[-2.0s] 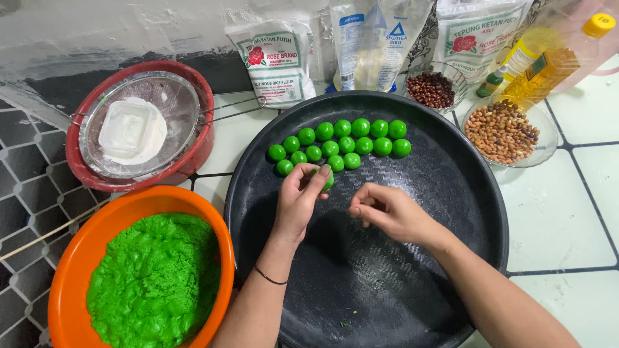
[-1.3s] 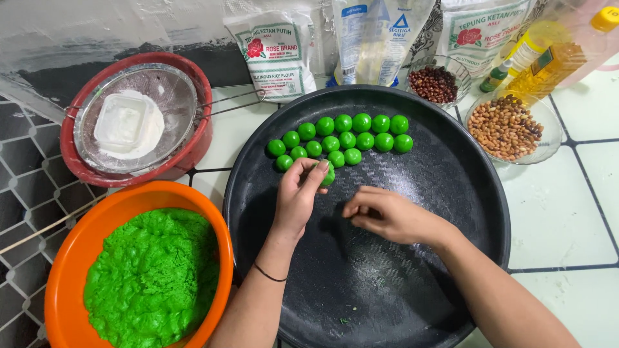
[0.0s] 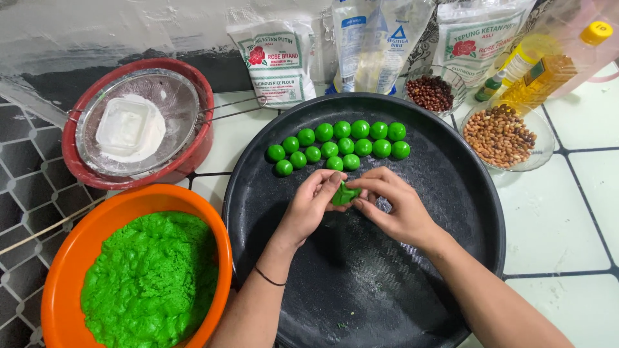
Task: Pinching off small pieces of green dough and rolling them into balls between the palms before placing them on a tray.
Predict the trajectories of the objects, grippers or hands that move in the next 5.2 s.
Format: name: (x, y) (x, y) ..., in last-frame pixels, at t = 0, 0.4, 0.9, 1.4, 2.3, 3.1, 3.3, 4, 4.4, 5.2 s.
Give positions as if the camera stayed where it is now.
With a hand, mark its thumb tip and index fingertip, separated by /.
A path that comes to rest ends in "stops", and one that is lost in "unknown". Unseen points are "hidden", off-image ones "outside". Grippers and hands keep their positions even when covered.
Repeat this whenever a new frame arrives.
small piece of green dough: (344, 194) (351, 194) (350, 199) (349, 196) (358, 191) (352, 174) (354, 175) (354, 190) (354, 184) (351, 186)
left hand: (336, 176)/(345, 177) (345, 185)/(350, 184) (347, 187)/(350, 191) (340, 180)/(348, 184) (349, 192)/(349, 183) (328, 176)/(327, 168) (343, 192)/(344, 173) (346, 183)/(348, 181) (344, 186)/(346, 180) (347, 192)/(344, 171)
right hand: (356, 201)/(350, 185) (360, 190)/(354, 182) (361, 199)/(355, 188) (363, 195)/(357, 185) (359, 198)/(356, 180) (376, 173)/(372, 161) (373, 176)/(368, 158) (354, 196)/(350, 173) (367, 184)/(359, 172) (361, 195)/(355, 166)

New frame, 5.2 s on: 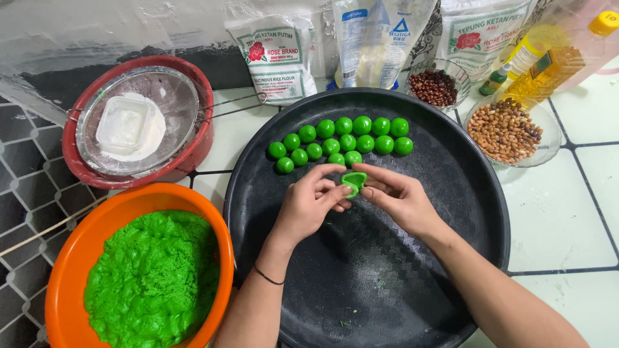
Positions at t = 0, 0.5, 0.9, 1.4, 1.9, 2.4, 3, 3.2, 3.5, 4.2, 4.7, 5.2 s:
left hand: (349, 189)/(346, 168) (348, 184)/(343, 183) (356, 191)/(351, 183) (349, 195)/(351, 186) (344, 182)/(347, 178) (351, 191)/(350, 178) (341, 187)/(342, 176) (335, 184)/(336, 172) (351, 203)/(348, 170) (355, 192)/(351, 178) (348, 186)/(348, 185) (343, 182)/(344, 178)
right hand: (363, 192)/(357, 163) (357, 202)/(352, 175) (360, 189)/(353, 170) (365, 185)/(358, 175) (365, 182)/(354, 172) (351, 197)/(350, 183) (361, 187)/(359, 176) (372, 180)/(365, 168) (367, 185)/(368, 166) (358, 198)/(353, 179) (354, 197)/(349, 179) (369, 179)/(364, 165)

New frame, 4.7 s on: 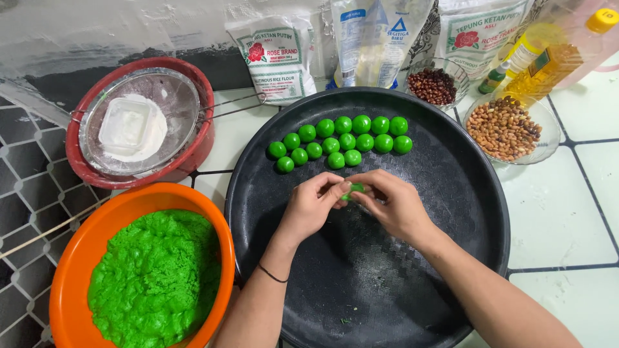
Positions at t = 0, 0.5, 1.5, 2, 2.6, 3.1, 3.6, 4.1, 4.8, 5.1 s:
small piece of green dough: (353, 190) (352, 178) (348, 182) (354, 184) (352, 183) (351, 192) (350, 188) (350, 178) (350, 180) (354, 191)
left hand: (348, 186)/(348, 184) (343, 182)/(343, 177) (349, 189)/(346, 170) (356, 194)/(347, 167) (352, 189)/(349, 172) (348, 190)/(348, 187) (350, 191)/(349, 182) (333, 179)/(334, 168) (346, 183)/(341, 163) (351, 184)/(348, 175)
right hand: (353, 196)/(349, 178) (369, 178)/(363, 164) (352, 203)/(350, 171) (362, 191)/(356, 163) (362, 194)/(357, 174) (350, 201)/(346, 180) (354, 195)/(348, 182) (370, 182)/(362, 174) (355, 201)/(354, 167) (353, 200)/(351, 178)

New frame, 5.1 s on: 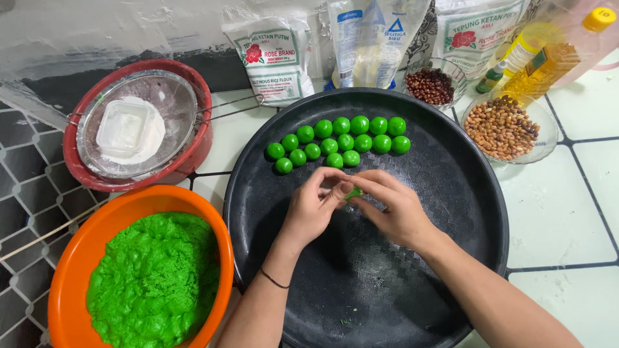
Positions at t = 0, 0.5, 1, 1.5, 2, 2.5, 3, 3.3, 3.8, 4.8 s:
small piece of green dough: (352, 192) (351, 195) (348, 189) (354, 171) (345, 173) (348, 186) (346, 192) (353, 192) stops
left hand: (349, 185)/(346, 176) (348, 186)/(348, 185) (347, 191)/(346, 185) (337, 183)/(339, 169) (343, 189)/(333, 171) (346, 187)/(342, 186) (342, 191)/(342, 182) (342, 185)/(348, 191) (343, 184)/(350, 184) (349, 188)/(350, 193)
right hand: (352, 200)/(349, 179) (350, 203)/(344, 180) (352, 201)/(344, 178) (374, 172)/(370, 158) (361, 189)/(356, 166) (352, 197)/(351, 177) (351, 204)/(343, 176) (352, 200)/(347, 181) (355, 194)/(348, 178) (350, 200)/(346, 180)

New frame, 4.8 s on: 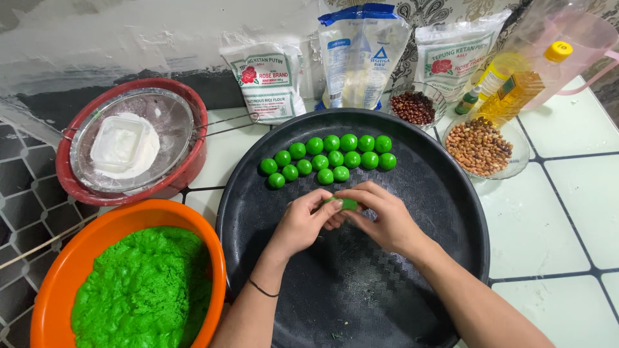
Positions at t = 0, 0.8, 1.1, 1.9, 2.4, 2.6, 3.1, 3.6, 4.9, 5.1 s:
small piece of green dough: (346, 204) (335, 196) (339, 198) (345, 205) (344, 198) (337, 191) (340, 203) (340, 205) (345, 197) (347, 197)
left hand: (340, 201)/(341, 206) (346, 215)/(341, 191) (340, 209)/(340, 193) (341, 208)/(346, 203) (338, 212)/(340, 194) (336, 201)/(338, 190) (338, 211)/(337, 189) (338, 203)/(339, 195) (338, 201)/(338, 199) (335, 209)/(335, 201)
right hand: (341, 213)/(338, 193) (349, 209)/(339, 197) (352, 207)/(346, 179) (342, 214)/(338, 194) (364, 193)/(356, 181) (351, 208)/(344, 167) (343, 210)/(337, 191) (342, 219)/(334, 188) (355, 198)/(352, 184) (361, 190)/(358, 175)

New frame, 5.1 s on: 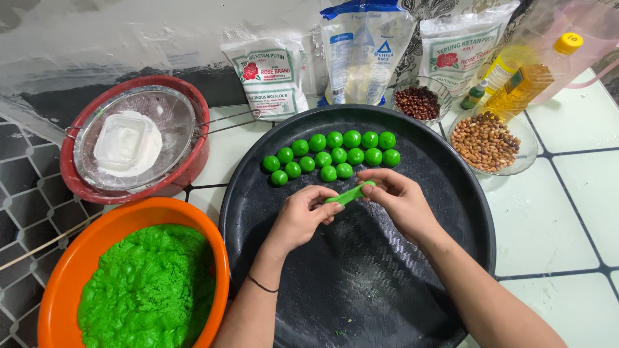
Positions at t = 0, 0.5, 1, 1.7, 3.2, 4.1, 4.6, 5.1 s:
left hand: (338, 207)/(338, 198) (341, 208)/(339, 180) (338, 205)/(339, 188) (341, 202)/(341, 194) (345, 198)/(339, 191) (338, 198)/(336, 189) (343, 201)/(343, 192) (344, 201)/(343, 192)
right hand: (365, 187)/(361, 172) (358, 196)/(354, 179) (347, 207)/(342, 185) (337, 215)/(334, 190) (346, 209)/(343, 187) (349, 205)/(346, 182) (350, 203)/(344, 188) (361, 193)/(355, 182)

